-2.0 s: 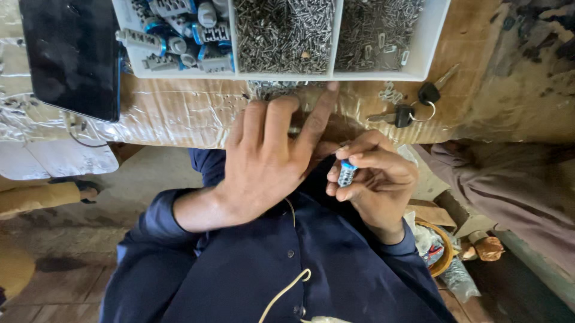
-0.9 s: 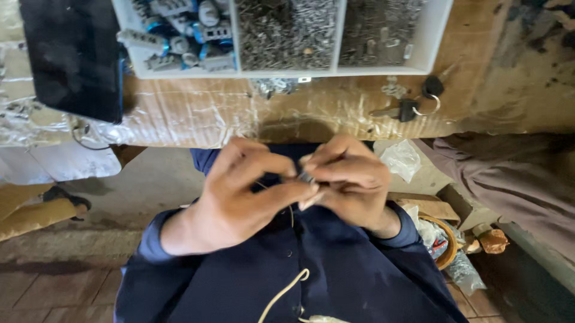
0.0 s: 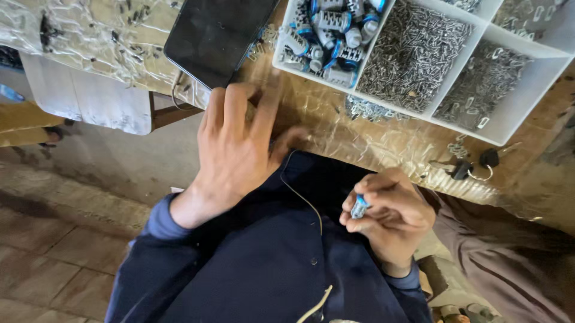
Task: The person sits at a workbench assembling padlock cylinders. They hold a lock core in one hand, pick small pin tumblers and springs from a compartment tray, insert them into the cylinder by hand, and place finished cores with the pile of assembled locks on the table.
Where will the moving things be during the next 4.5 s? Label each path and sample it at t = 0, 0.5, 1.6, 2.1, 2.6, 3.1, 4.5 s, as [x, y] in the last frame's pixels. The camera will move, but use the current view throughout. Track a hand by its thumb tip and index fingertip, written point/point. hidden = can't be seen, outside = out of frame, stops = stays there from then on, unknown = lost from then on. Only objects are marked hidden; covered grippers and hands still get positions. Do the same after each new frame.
grey lock core with blue cap: [360, 206] [373, 198] [367, 199] [412, 221] [419, 233] [384, 200] [387, 210]
left hand: [298, 127]/[276, 79] [278, 140]/[275, 138] [349, 208]/[366, 204] [413, 186]/[455, 158] [393, 179]/[412, 149] [352, 194]/[361, 188] [390, 228]/[415, 233]
right hand: [348, 219]/[368, 195] [360, 209]/[383, 185] [366, 213]/[374, 189] [401, 233]/[420, 208] [407, 248]/[431, 225] [371, 215]/[393, 190] [387, 226]/[389, 195]

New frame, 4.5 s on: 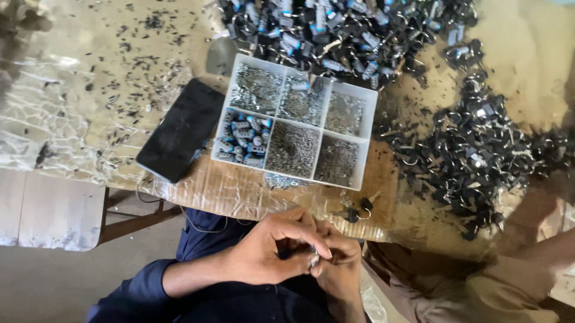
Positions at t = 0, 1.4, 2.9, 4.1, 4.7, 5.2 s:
grey lock core with blue cap: [314, 259] [347, 266] [345, 268] [303, 254] [309, 259] [394, 258]
left hand: [310, 262]/[323, 257] [256, 250]/[258, 232] [299, 271]/[323, 259] [279, 255]/[283, 247] [302, 266]/[313, 255] [338, 225]/[351, 209]
right hand: [316, 272]/[314, 247] [349, 288]/[355, 255] [342, 290]/[355, 258] [296, 269]/[309, 241] [305, 273]/[309, 252] [395, 264]/[402, 252]

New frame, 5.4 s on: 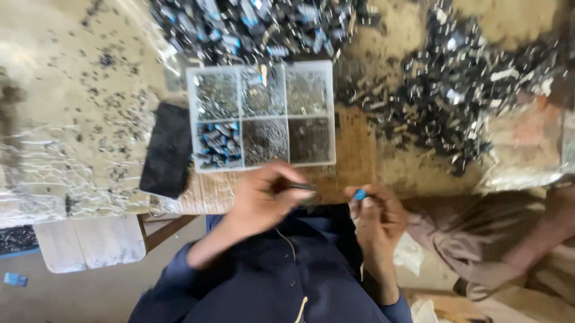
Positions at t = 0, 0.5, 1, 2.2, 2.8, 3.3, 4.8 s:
grey lock core with blue cap: [359, 196] [262, 180] hidden hidden hidden hidden hidden
pair of black-headed keys on a ring: [295, 188] [221, 190] [305, 209] hidden hidden hidden hidden
left hand: [299, 189]/[295, 173] [238, 192]/[229, 186] [242, 218]/[249, 209] [213, 160]/[215, 142] [262, 150]/[266, 135] [264, 148]/[269, 133] [272, 149]/[274, 139]
right hand: [368, 200]/[365, 190] [271, 181]/[263, 172] [285, 223]/[290, 203] [294, 151]/[289, 131] [292, 137]/[288, 116] [288, 149]/[290, 122] [285, 150]/[290, 126]

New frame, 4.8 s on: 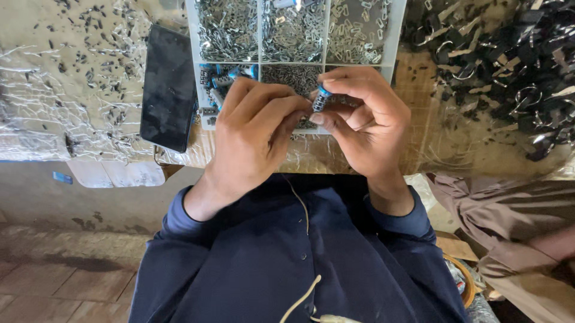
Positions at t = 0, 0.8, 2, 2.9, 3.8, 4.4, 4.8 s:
left hand: [299, 113]/[303, 101] [294, 104]/[292, 93] [305, 108]/[300, 101] [298, 109]/[293, 93] [301, 113]/[301, 104] [294, 110]/[292, 99] [306, 107]/[301, 98]
right hand: [315, 113]/[328, 83] [313, 113]/[324, 90] [318, 113]/[326, 98] [316, 114]/[330, 84] [318, 111]/[319, 95] [319, 112]/[333, 80] [317, 114]/[325, 96]

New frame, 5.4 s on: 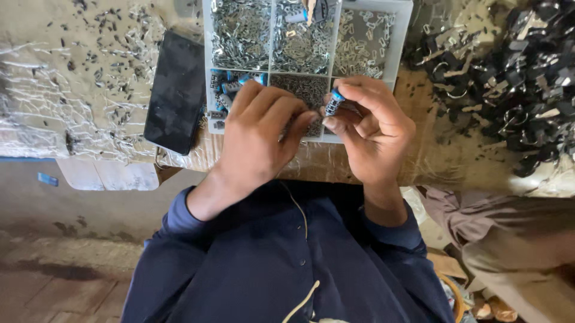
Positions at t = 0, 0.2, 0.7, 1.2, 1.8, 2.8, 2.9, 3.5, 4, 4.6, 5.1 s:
grey lock core with blue cap: [334, 101] [327, 108] [326, 107] [328, 108] [329, 104] [327, 115] [328, 111] [328, 107] [329, 107] [328, 104] [389, 197]
left hand: [311, 112]/[304, 107] [311, 117]/[309, 105] [309, 110]/[306, 101] [312, 117]/[310, 108] [304, 111]/[300, 106] [319, 120]/[306, 109] [318, 116]/[305, 102] [308, 106]/[303, 94] [304, 111]/[304, 101] [283, 111]/[288, 103] [416, 131]/[420, 124]
right hand: [325, 115]/[342, 87] [322, 119]/[335, 95] [320, 121]/[334, 96] [321, 119]/[335, 100] [321, 116]/[338, 91] [320, 123]/[335, 111] [320, 119]/[335, 103] [321, 119]/[339, 96] [322, 120]/[338, 96] [321, 115]/[339, 90] [375, 203]/[398, 191]

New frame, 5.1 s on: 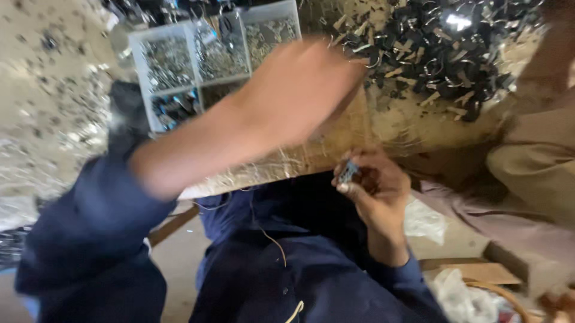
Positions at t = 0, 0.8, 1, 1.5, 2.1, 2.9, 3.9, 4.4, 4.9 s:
grey lock core with blue cap: [348, 172] [341, 190] [360, 179] [374, 147] [310, 196] [292, 191] [243, 199] [257, 193] [277, 191]
pair of black-headed keys on a ring: hidden hidden [231, 216] [326, 136] stops
left hand: [334, 93]/[334, 85] [294, 107]/[298, 102] [248, 196]/[251, 189] [299, 172]/[307, 155] [251, 196]/[256, 178] [246, 197]/[246, 182] [196, 203]/[194, 190] [223, 193]/[215, 187] [261, 187]/[257, 179]
right hand: [338, 184]/[352, 162] [336, 200]/[347, 181] [353, 191]/[368, 173] [365, 161]/[385, 140] [311, 212]/[313, 184] [288, 206]/[292, 178] [247, 211]/[238, 186] [258, 206]/[257, 180] [277, 205]/[276, 181]

